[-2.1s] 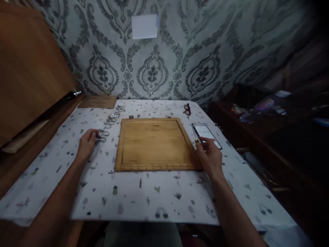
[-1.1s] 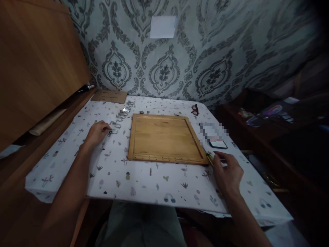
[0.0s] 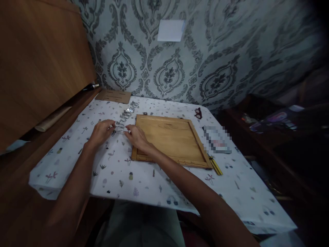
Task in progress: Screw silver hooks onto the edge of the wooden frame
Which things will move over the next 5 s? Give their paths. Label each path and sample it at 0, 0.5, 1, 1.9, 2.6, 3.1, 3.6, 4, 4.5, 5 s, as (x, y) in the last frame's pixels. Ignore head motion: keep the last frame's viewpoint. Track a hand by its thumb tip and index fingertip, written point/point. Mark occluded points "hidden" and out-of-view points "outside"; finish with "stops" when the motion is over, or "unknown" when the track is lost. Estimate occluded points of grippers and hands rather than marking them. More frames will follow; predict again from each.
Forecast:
silver metal hook: (120, 131) (119, 128) (120, 130) (146, 149) (140, 160) (140, 161) (140, 161) (140, 162) (134, 164) (135, 163)
left hand: (113, 128)/(115, 128) (111, 127)/(114, 126) (108, 127)/(113, 128) (125, 129)/(129, 129) (140, 169)/(142, 155) (140, 169)/(143, 156) (140, 170)/(142, 156) (137, 170)/(141, 156) (131, 169)/(138, 157) (132, 168)/(138, 156)
right hand: (125, 132)/(124, 129) (121, 130)/(120, 129) (122, 133)/(120, 134) (146, 155)/(147, 158) (138, 166)/(139, 170) (138, 166)/(137, 170) (138, 167)/(138, 171) (142, 164)/(140, 167) (211, 154)/(206, 157) (199, 137)/(197, 138)

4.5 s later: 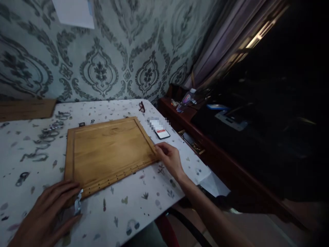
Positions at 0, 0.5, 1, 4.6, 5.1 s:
silver metal hook: (78, 202) (80, 199) (82, 202) (82, 186) (82, 186)
right hand: (155, 146)/(153, 149) (145, 131)/(145, 132) unknown

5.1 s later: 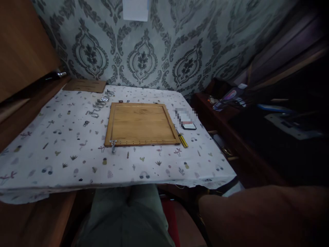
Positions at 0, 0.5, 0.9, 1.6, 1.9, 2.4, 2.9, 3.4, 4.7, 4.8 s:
silver metal hook: (113, 145) (113, 145) (116, 148) (116, 152) stops

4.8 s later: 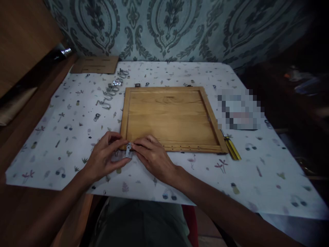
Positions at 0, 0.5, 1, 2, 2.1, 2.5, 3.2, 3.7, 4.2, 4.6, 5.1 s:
yellow and black screwdriver: (230, 146) (230, 146) (230, 146) (230, 146) (230, 146) (230, 146) (230, 146) (230, 146) (230, 146) (251, 144) (207, 144)
right hand: (134, 150)/(129, 147) (134, 151)/(128, 146) (133, 150)/(129, 147) (134, 152)/(128, 148) (134, 152)/(128, 148) (134, 151)/(129, 148) (133, 150)/(129, 148) (137, 151)/(132, 148) (237, 152)/(236, 141) (250, 150)/(252, 142) (233, 130)/(226, 135)

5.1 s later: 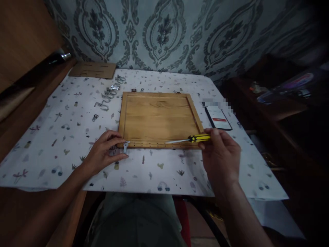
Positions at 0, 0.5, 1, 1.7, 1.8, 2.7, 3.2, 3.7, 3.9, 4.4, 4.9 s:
yellow and black screwdriver: (193, 139) (144, 156) (143, 134) (133, 136) (132, 136) hidden hidden hidden hidden hidden hidden
right hand: (212, 128)/(208, 133) (146, 163)/(138, 156) (185, 88)/(159, 124) (153, 97)/(145, 130) (152, 99)/(144, 131) (143, 110)/(140, 141) (146, 109)/(141, 141) (145, 112)/(140, 142) (145, 110)/(141, 143) (147, 116)/(140, 144) (148, 116)/(139, 143)

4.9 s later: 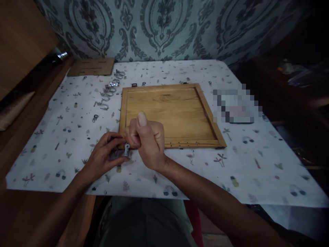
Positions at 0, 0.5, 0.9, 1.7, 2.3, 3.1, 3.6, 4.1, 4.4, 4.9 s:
left hand: (127, 156)/(127, 142) (128, 157)/(128, 142) (128, 157)/(128, 143) (128, 157)/(128, 142) (126, 155)/(126, 142) (92, 111)/(99, 111) (99, 116)/(99, 117) (98, 115)/(98, 116) (99, 115)/(102, 114) (122, 130)/(120, 130)

